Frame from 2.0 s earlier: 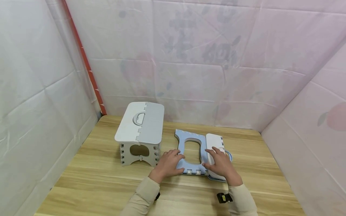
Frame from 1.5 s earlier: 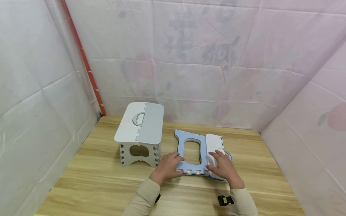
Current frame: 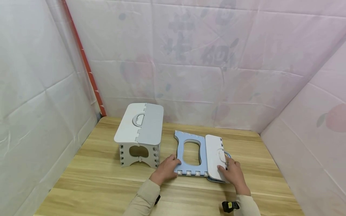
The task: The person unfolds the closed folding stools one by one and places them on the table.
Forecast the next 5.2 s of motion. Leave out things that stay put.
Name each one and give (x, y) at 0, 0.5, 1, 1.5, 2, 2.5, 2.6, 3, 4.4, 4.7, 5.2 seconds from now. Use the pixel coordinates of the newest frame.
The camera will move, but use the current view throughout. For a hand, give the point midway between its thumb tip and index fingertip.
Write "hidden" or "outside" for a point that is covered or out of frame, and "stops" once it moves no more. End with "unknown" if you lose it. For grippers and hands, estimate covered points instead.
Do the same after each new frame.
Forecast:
blue and white folding stool: (202, 156) (201, 156) (202, 156) (203, 154) (206, 151) (207, 149) (207, 149) (209, 148) (213, 145) stops
left hand: (184, 172) (184, 171) (184, 171) (186, 171) (188, 169) (188, 168) (188, 168) (189, 168) (196, 166) (197, 167) (199, 167)
right hand: (230, 164) (233, 166) (233, 167) (235, 165) (237, 165) (237, 164) (237, 164) (238, 162) (242, 158) stops

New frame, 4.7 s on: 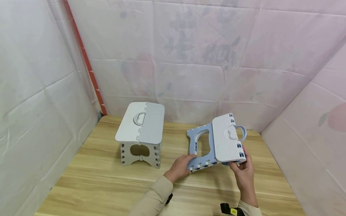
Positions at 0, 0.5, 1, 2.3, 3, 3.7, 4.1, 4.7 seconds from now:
blue and white folding stool: (215, 143) (216, 142) (216, 141) (215, 137) (212, 136) stops
left hand: (198, 166) (200, 166) (201, 166) (209, 166) (210, 167) (209, 166) (209, 164) (213, 156)
right hand: (243, 156) (243, 154) (241, 152) (233, 145) (225, 145) stops

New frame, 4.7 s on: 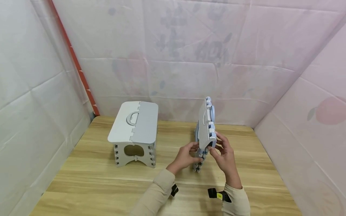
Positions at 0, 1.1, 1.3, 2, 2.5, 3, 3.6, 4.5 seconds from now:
right hand: (219, 142) (220, 143) (219, 145) (213, 152) (210, 154) (210, 154) (214, 154) (220, 154)

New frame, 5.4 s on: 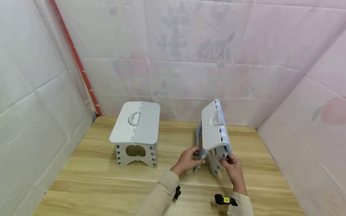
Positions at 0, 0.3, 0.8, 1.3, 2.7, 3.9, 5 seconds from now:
left hand: (210, 158) (209, 157) (209, 157) (208, 157) (205, 157) (205, 157) (210, 146)
right hand: (227, 157) (228, 158) (231, 158) (233, 158) (235, 158) (234, 157) (242, 150)

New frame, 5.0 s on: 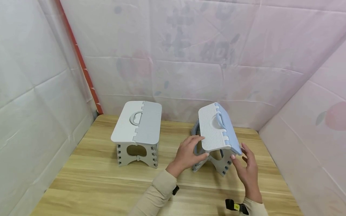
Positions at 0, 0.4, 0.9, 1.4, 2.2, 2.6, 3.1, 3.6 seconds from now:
left hand: (213, 148) (219, 148) (225, 148) (225, 148) (224, 148) stops
right hand: (245, 152) (243, 147) (238, 144) (237, 144) (236, 145) (235, 146) (234, 148) (231, 148)

